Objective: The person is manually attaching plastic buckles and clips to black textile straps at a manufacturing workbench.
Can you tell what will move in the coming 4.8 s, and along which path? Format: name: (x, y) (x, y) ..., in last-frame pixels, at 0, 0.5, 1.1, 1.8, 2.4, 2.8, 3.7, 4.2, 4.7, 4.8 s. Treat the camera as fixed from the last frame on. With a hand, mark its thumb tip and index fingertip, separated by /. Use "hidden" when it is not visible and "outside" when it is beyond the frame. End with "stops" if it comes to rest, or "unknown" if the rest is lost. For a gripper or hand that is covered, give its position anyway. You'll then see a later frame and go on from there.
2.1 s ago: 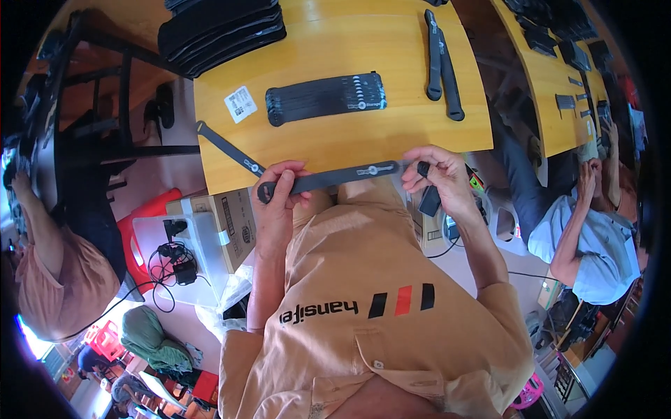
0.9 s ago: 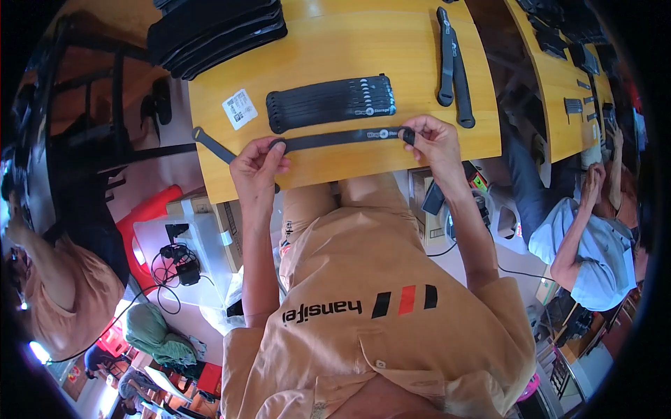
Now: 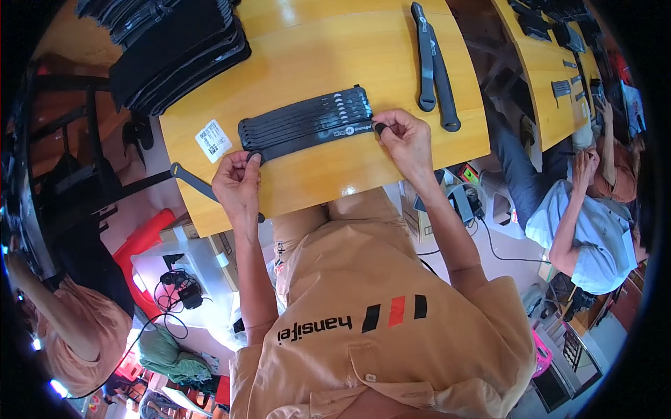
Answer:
black strap with white logo: (204, 188) (204, 188) (204, 188) (204, 188) (204, 188) (204, 188) (220, 172) (283, 242) (303, 190) (309, 176)
left hand: (255, 155)/(251, 156) (254, 156)/(249, 158) (253, 154)/(250, 157) (253, 152)/(249, 155) (253, 146)/(246, 150) (281, 145)/(255, 129) (189, 155)/(169, 150) (261, 230)/(251, 224) (248, 197)/(244, 193) (252, 185)/(249, 180)
right hand: (382, 130)/(375, 121) (379, 129)/(373, 121) (381, 127)/(373, 119) (376, 126)/(373, 118) (376, 116)/(374, 110) (375, 123)/(372, 96) (380, 103)/(373, 81) (304, 230)/(281, 211) (368, 178)/(355, 177) (371, 163)/(362, 162)

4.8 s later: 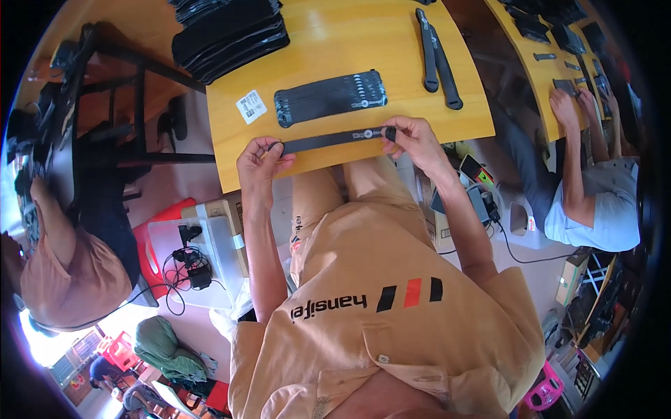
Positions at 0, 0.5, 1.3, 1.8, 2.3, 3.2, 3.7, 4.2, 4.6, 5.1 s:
black strap with white logo: (330, 139) (335, 116) (335, 116) (334, 116) (335, 115) (332, 117) (332, 117) hidden hidden hidden
sheet of overlapping black straps: (330, 97) (330, 97) (330, 97) (330, 97) (330, 97) (330, 97) (330, 97) (336, 96) (355, 94) (291, 107)
left hand: (280, 144)/(277, 141) (285, 122)/(283, 124) (286, 122)/(283, 125) (285, 122)/(283, 125) (284, 122)/(276, 125) (310, 92)/(287, 71) (278, 90)/(267, 108) (284, 87)/(277, 103) (328, 74)/(320, 90) (214, 128)/(223, 144)
right hand: (385, 133)/(377, 133) (387, 108)/(383, 105) (389, 106)/(385, 102) (388, 104)/(385, 102) (391, 105)/(389, 101) (356, 88)/(355, 57) (399, 90)/(395, 76) (397, 87)/(392, 76) (403, 88)/(397, 77) (410, 78)/(400, 70)

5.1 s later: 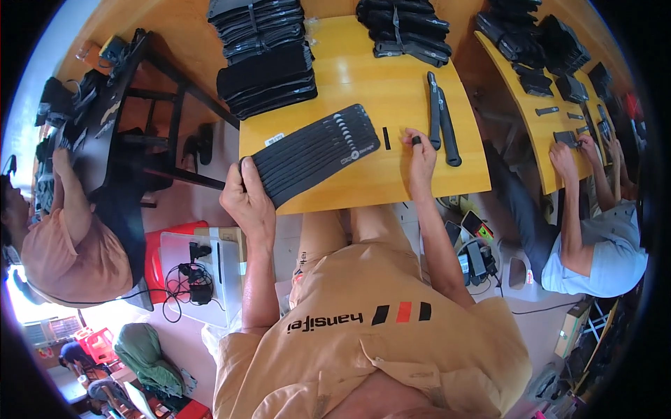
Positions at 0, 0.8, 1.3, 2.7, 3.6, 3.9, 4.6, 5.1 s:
sheet of overlapping black straps: (312, 154) (327, 180) (341, 172) (310, 166) (283, 121) (261, 73) (264, 72) (264, 67)
left hand: (250, 159)/(254, 174) (263, 176)/(287, 176) (242, 162)/(292, 169) (266, 160)/(274, 160) (243, 123)/(251, 127) (223, 74)/(221, 82) (229, 72)/(228, 72) (221, 70)/(220, 69)
right hand: (416, 137)/(408, 129) (387, 127)/(372, 144) (395, 113)/(383, 134) (361, 134)/(350, 147) (332, 80)/(332, 97) (303, 41)/(308, 46) (305, 54)/(311, 47) (330, 56)/(330, 54)

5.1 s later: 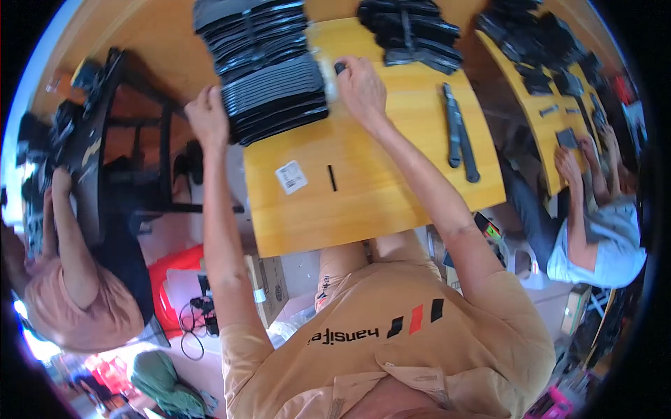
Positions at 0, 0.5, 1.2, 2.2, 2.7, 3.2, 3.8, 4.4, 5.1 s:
thick bundle of black straps: (452, 125) (444, 119) (401, 162) (326, 235) (324, 205) (325, 204) (326, 204) (327, 203) (351, 217)
thin bundle of black straps: (465, 147) (458, 130) (430, 171) (459, 134) stops
left hand: (213, 90)/(210, 87) (287, 151)/(285, 144) (414, 164)/(412, 168) (328, 253)/(332, 245) (332, 217)/(332, 212) (330, 215)/(331, 210) unknown
right hand: (344, 70)/(342, 66) (447, 148)/(467, 132) (434, 192)/(427, 187) (492, 166)/(488, 152) (451, 252)/(455, 247) (439, 242)/(460, 236) (441, 243)/(464, 236) (433, 246)/(440, 235) (437, 253)/(425, 243)

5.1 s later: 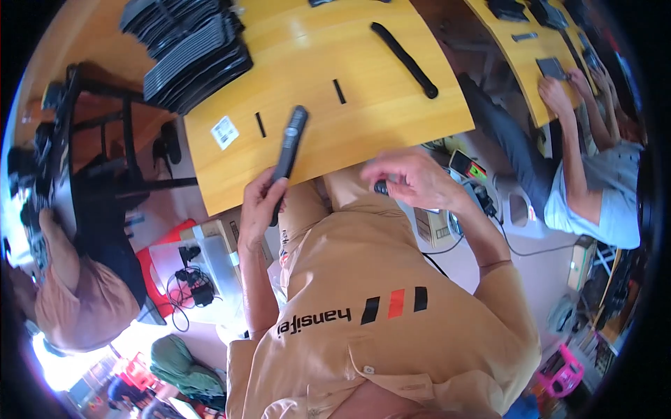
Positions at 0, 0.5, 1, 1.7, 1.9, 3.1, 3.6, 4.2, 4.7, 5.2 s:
thick bundle of black straps: (285, 162) (254, 145) (226, 160) (242, 167) (243, 168) (246, 164) (256, 173) (271, 170) (274, 164) (276, 160)
left hand: (282, 179)/(285, 170) (217, 192)/(242, 162) (252, 166)/(265, 156) (288, 176)/(285, 166) (288, 175)/(286, 166) (293, 175)/(290, 166) (301, 184)/(304, 188) (308, 197)/(313, 201) (309, 196)/(311, 201) (304, 190)/(309, 194)
right hand: (385, 192)/(367, 181) (303, 171)/(302, 165) (324, 173)/(303, 166) (323, 188)/(304, 182) (320, 188)/(305, 181) (326, 183)/(312, 177) (324, 188)/(315, 181) (327, 193)/(320, 186) (325, 193)/(316, 188) (321, 195)/(313, 188)

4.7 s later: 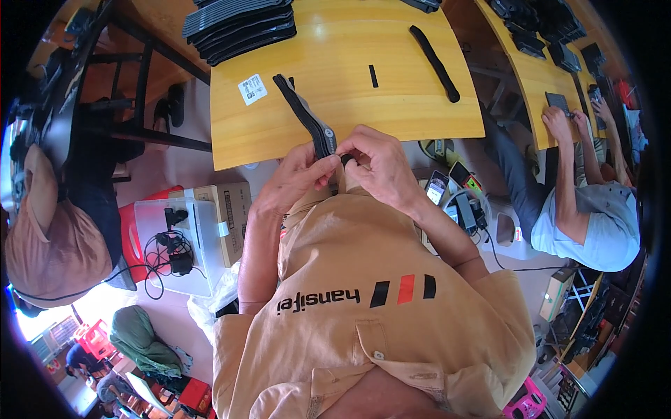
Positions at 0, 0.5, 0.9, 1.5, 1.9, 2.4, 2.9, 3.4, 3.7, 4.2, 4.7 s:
thick bundle of black straps: (309, 119) (309, 118) (308, 116) (311, 124) (307, 118) (311, 115) (325, 129) (334, 125) (336, 125) (337, 129) (339, 121)
left hand: (339, 156)/(336, 164) (330, 154)/(333, 159) (331, 153)/(334, 158) (331, 156)/(332, 160) (332, 156)/(330, 162) (330, 155)/(333, 159) (336, 174)/(337, 180) (339, 178)/(338, 186) (342, 179)/(342, 183) (352, 165)/(350, 179) (351, 175)/(353, 185)
right hand: (353, 158)/(345, 150) (348, 160)/(343, 150) (347, 162)/(344, 149) (352, 159)/(344, 150) (349, 158)/(343, 149) (351, 160)/(345, 147) (358, 176)/(357, 169) (359, 184)/(359, 185) (362, 177)/(365, 187) (362, 170)/(360, 183) (366, 160)/(365, 177)

